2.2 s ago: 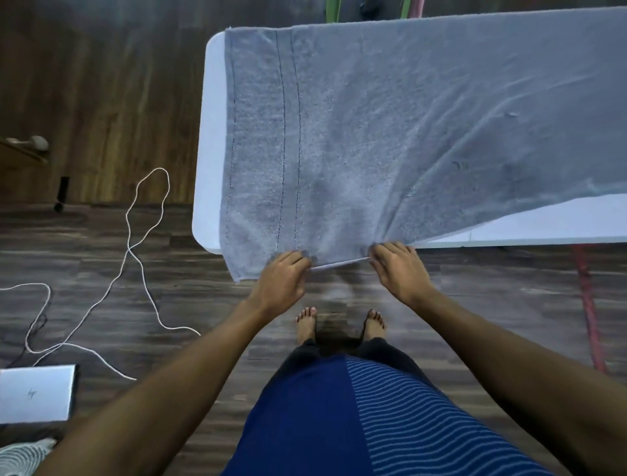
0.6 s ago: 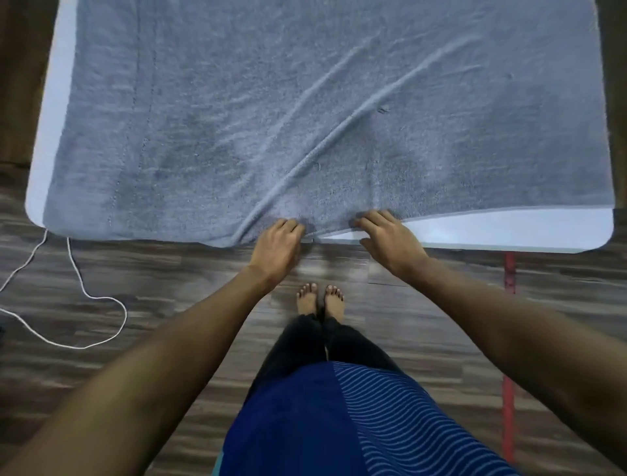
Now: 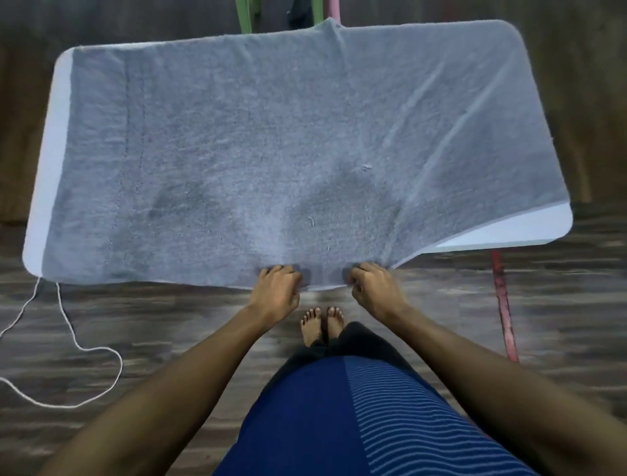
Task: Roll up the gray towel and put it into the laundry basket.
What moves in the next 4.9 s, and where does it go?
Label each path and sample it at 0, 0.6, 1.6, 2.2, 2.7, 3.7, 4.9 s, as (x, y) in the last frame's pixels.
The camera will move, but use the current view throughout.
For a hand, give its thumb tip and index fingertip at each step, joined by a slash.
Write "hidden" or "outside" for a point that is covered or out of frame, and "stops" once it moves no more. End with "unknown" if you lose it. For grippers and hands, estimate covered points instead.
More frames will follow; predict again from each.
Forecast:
gray towel: (318, 155) (258, 158) (260, 163) (266, 156) (266, 160) (267, 135) (267, 135)
left hand: (293, 289)/(297, 285) (413, 238)/(411, 240) (454, 269)/(463, 266) (476, 242)/(483, 226) (499, 235)/(501, 232) (100, 386)/(106, 385) outside
right hand: (357, 286)/(351, 281) (472, 235)/(466, 228) (537, 263)/(535, 258) (562, 224)/(559, 215) (573, 215)/(568, 212) (156, 304)/(151, 310) outside

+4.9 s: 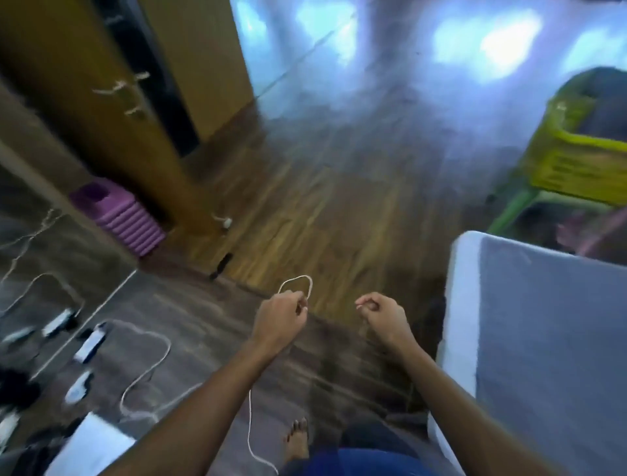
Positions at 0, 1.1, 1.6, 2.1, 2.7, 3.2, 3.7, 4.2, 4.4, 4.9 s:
gray towel: (558, 353) outside outside outside outside outside outside outside outside outside
left hand: (305, 306)/(304, 306) (483, 276)/(504, 283) (473, 240)/(487, 251) (477, 251)/(490, 248) (468, 236)/(479, 241) (475, 246)/(490, 255) (499, 242)/(497, 246) (498, 240)/(510, 245) (486, 249)/(498, 255) (489, 250)/(498, 254)
right hand: (360, 309)/(355, 307) (458, 403)/(485, 404) (474, 380)/(478, 376) (461, 432)/(477, 434) (460, 415)/(472, 411) (463, 415)/(473, 416) (496, 428)/(489, 428) (488, 444)/(509, 455) (475, 417)/(495, 424) (486, 422)/(497, 424)

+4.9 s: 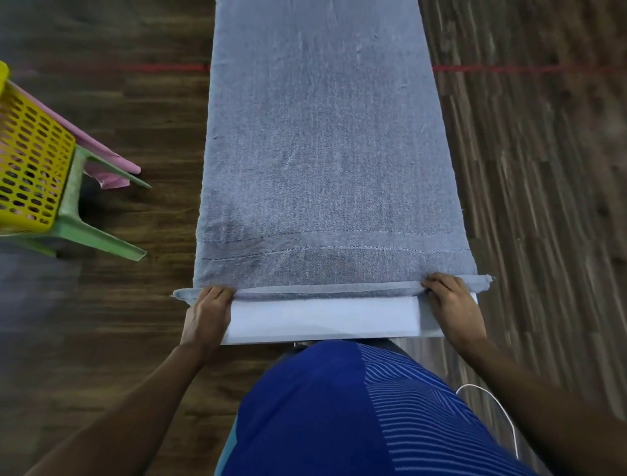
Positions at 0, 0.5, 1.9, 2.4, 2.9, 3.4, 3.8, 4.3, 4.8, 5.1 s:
left hand: (226, 306)/(230, 295) (227, 289)/(223, 289) (238, 291)/(243, 275) (239, 278)/(237, 281) (247, 288)/(249, 281) (249, 287)/(252, 275) (252, 286)/(252, 292) (250, 297)/(255, 276) (246, 271)/(247, 268) (249, 292)/(253, 269)
right hand: (433, 294)/(427, 284) (434, 284)/(435, 275) (423, 289)/(417, 270) (423, 277)/(425, 267) (415, 288)/(410, 272) (414, 282)/(413, 269) (411, 284)/(407, 276) (413, 299)/(406, 274) (418, 270)/(417, 257) (407, 294)/(403, 269)

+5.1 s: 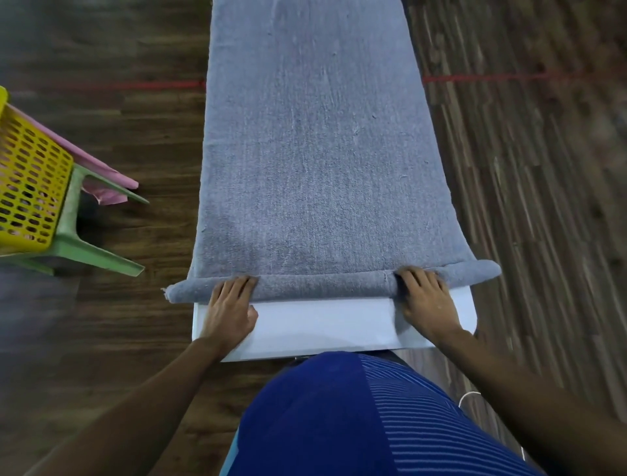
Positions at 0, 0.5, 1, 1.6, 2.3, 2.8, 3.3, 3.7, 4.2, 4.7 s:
gray towel: (319, 157) (319, 156) (320, 157) (319, 160) (321, 159) (323, 162) (323, 162) (323, 165) stops
left hand: (248, 307)/(251, 284) (257, 284)/(256, 287) (240, 293)/(247, 278) (246, 294)/(247, 292) (241, 291)/(246, 269) (236, 271)/(237, 274) (245, 285)/(247, 279) (241, 270)/(242, 267) (237, 299)/(243, 269) (237, 258)/(240, 251)
right hand: (406, 305)/(401, 279) (411, 285)/(412, 276) (413, 288)/(407, 275) (412, 283)/(408, 277) (428, 287)/(422, 267) (419, 261)/(418, 251) (419, 275)/(414, 260) (418, 264)/(417, 250) (408, 275)/(403, 259) (415, 253)/(410, 241)

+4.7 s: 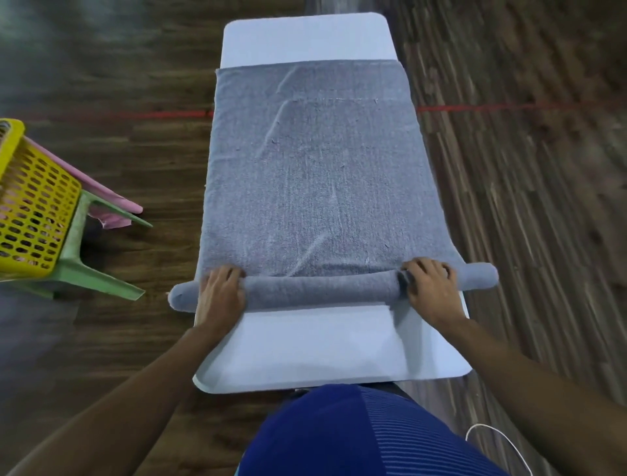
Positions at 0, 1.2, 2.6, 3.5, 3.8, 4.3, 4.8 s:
gray towel: (323, 201) (324, 208) (325, 217) (327, 226) (327, 229) (328, 237) (331, 246)
left hand: (237, 289)/(240, 281) (243, 304)/(247, 287) (253, 303)/(251, 280) (252, 303)/(248, 279) (247, 295)/(248, 285) (254, 298)/(251, 278) (244, 287)/(244, 279)
right hand: (412, 284)/(407, 271) (409, 299)/(405, 281) (404, 302)/(401, 274) (402, 301)/(403, 278) (402, 286)/(402, 272) (402, 294)/(403, 273) (413, 275)/(415, 267)

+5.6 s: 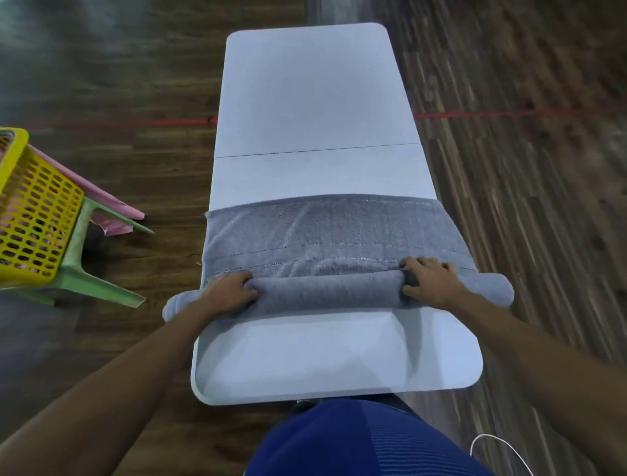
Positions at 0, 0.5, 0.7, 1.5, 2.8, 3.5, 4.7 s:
gray towel: (335, 265) (334, 261) (334, 271) (335, 283) (333, 250) (334, 265) (214, 286)
left hand: (256, 291)/(250, 294) (259, 305)/(258, 284) (260, 299)/(255, 292) (260, 284)/(254, 290) (281, 272)/(261, 264) (328, 270)/(310, 273) (160, 339)/(142, 322)
right hand: (406, 287)/(405, 271) (405, 296)/(401, 272) (403, 298)/(405, 283) (399, 283)/(403, 279) (384, 266)/(397, 256) (342, 261)/(370, 259) (203, 299)/(221, 255)

